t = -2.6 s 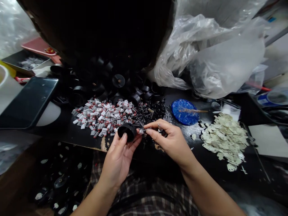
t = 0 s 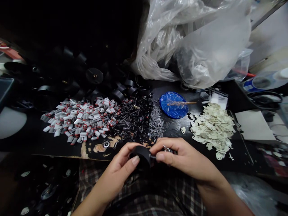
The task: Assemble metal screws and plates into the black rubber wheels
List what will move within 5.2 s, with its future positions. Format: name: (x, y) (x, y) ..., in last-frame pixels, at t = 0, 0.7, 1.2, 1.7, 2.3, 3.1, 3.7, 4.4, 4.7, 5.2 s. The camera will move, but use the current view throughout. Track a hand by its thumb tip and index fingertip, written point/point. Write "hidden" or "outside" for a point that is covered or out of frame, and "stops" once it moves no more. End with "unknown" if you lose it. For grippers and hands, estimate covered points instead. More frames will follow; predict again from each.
black rubber wheel: (141, 156) (127, 143) (129, 144) (132, 152) (129, 148) (140, 145) (139, 143) (147, 145) (148, 145) (145, 142)
stubby screwdriver: (166, 149) (149, 143) (161, 149) (160, 155) (154, 153) (167, 144) (161, 148) (161, 155) (160, 155) (186, 133)
left hand: (139, 154)/(144, 149) (125, 143)/(128, 137) (126, 144)/(130, 138) (129, 148)/(134, 143) (127, 145)/(131, 141) (136, 143)/(137, 137) (139, 145)/(141, 139) (147, 156)/(146, 142) (149, 156)/(148, 144) (144, 145)/(142, 137)
right hand: (154, 155)/(149, 158) (143, 141)/(142, 141) (145, 147)/(144, 145) (143, 155)/(144, 157) (148, 157)/(142, 150) (162, 146)/(159, 145) (151, 147)/(153, 151) (154, 150)/(152, 153) (155, 150)/(151, 155) (177, 130)/(178, 132)

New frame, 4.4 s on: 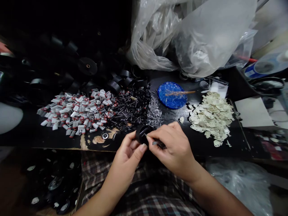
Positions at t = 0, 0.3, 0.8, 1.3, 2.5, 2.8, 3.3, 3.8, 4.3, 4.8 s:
black rubber wheel: (144, 134) (146, 135) (143, 132) (141, 130) (144, 133) (144, 138) hidden hidden hidden hidden
black rubber wheel: hidden hidden hidden hidden hidden hidden hidden hidden (117, 133) (86, 133)
stubby screwdriver: (158, 143) (157, 143) (184, 123) (188, 125) (159, 147) (161, 154) (136, 144) (141, 147) (139, 128) (118, 118)
small cream plate: (181, 119) (181, 119) (180, 121) (179, 122) (147, 136) (146, 141) hidden hidden hidden hidden
left hand: (145, 144)/(144, 132) (147, 145)/(146, 134) (141, 135)/(140, 127) (137, 134)/(138, 126) (142, 141)/(141, 132) (144, 138)/(139, 137) (40, 175)/(32, 165) (62, 90)/(65, 91) (114, 144)/(110, 127) (81, 133)/(81, 126)
right hand: (152, 138)/(149, 142) (152, 139)/(149, 143) (176, 120)/(177, 122) (183, 124)/(182, 122) (150, 141)/(146, 142) (150, 146)/(146, 147) (125, 149)/(118, 153) (131, 151)/(126, 154) (125, 128)/(126, 126) (112, 121)/(112, 118)

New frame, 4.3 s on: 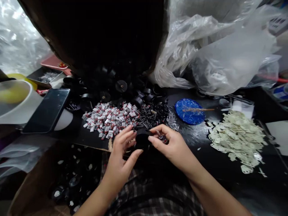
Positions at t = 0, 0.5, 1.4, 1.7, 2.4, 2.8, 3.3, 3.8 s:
black rubber wheel: (142, 139) (117, 136) (119, 134) (119, 134) (123, 130) (131, 134) (144, 145) (156, 143)
stubby screwdriver: (161, 137) (141, 127) (133, 120) (148, 143) (152, 124) (159, 132) (170, 144) (208, 125)
grey and red insert: hidden hidden hidden hidden hidden (145, 133) (160, 141) (189, 125)
left hand: (139, 149)/(138, 133) (114, 136)/(114, 130) (119, 133)/(119, 128) (119, 134)/(121, 130) (122, 131)/(125, 126) (131, 135)/(133, 130) (141, 143)/(138, 133) (154, 143)/(154, 136)
right hand: (150, 136)/(149, 134) (136, 129)/(136, 126) (135, 120)/(136, 121) (143, 140)/(140, 141) (144, 125)/(143, 125) (150, 132)/(149, 132) (163, 143)/(164, 142) (193, 125)/(195, 126)

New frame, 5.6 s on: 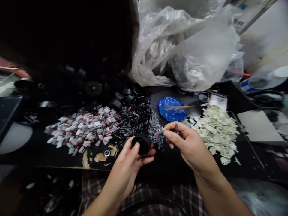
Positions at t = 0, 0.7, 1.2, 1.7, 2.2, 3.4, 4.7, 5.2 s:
black rubber wheel: (141, 144) (135, 145) (134, 145) (134, 145) (139, 145) (139, 171) (127, 153) (129, 160)
stubby screwdriver: (177, 131) (187, 118) (180, 116) (178, 117) (179, 126) (162, 161) (158, 157) (152, 161)
grey and red insert: (161, 133) (175, 118) (171, 121) (167, 125) (163, 130) hidden hidden hidden
left hand: (138, 142)/(143, 139) (131, 143)/(132, 138) (132, 144)/(131, 137) (131, 144)/(131, 137) (136, 143)/(139, 138) (134, 168)/(140, 162) (125, 152)/(129, 146) (127, 159)/(131, 153)
right hand: (164, 130)/(164, 133) (178, 117)/(180, 118) (174, 116)/(175, 117) (173, 116)/(174, 118) (168, 127)/(167, 131) (146, 161)/(146, 166) (145, 154)/(139, 151) (140, 160)/(137, 161)

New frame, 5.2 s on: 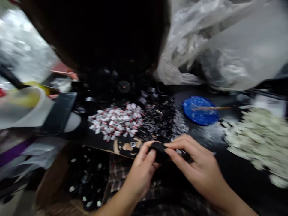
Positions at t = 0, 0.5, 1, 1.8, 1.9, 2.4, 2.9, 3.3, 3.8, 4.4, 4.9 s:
black rubber wheel: (158, 151) (160, 155) (154, 149) (157, 148) (157, 148) (163, 147) (172, 148) (165, 144) (168, 145) (169, 142) (168, 142)
stubby screwdriver: (184, 155) (188, 165) (178, 156) (176, 143) (177, 145) (189, 152) (186, 159) (240, 144) (223, 139) (206, 150) (188, 164)
small cream plate: hidden hidden hidden hidden hidden hidden hidden hidden (214, 132) (190, 146) (175, 151)
left hand: (157, 149)/(160, 145) (159, 152)/(161, 148) (154, 145)/(155, 142) (156, 147)/(155, 140) (157, 145)/(157, 139) (163, 147)/(162, 139) (176, 156)/(173, 146) (164, 148)/(157, 139) (169, 147)/(160, 137) (168, 145)/(169, 139) (167, 146)/(164, 139)
right hand: (171, 152)/(168, 152) (174, 160)/(170, 160) (180, 163)/(169, 153) (177, 144)/(177, 146) (176, 146)/(177, 149) (180, 150)/(180, 153) (181, 152)/(178, 157) (226, 142)/(215, 133) (232, 142)/(217, 131) (194, 146)/(193, 147) (181, 156)/(177, 157)

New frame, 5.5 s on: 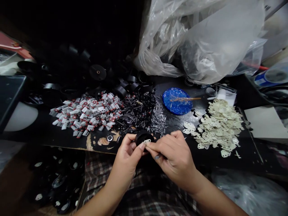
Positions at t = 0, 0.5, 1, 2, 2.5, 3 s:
black rubber wheel: (144, 139) (77, 169) hidden hidden hidden hidden
black rubber wheel: hidden hidden (62, 98) (96, 137) (101, 132) (103, 129)
stubby screwdriver: (159, 157) (155, 170) (145, 157) (120, 116) (125, 117) (139, 121)
left hand: (146, 142)/(141, 141) (81, 171)/(81, 162) (68, 95)/(70, 95) (93, 137)/(95, 129) (99, 132)/(102, 127) (102, 130)/(106, 124)
right hand: (151, 147)/(148, 149) (134, 166)/(128, 169) (133, 160)/(131, 164) (119, 118)/(120, 117) (125, 120)/(124, 119) (123, 123)/(121, 123)

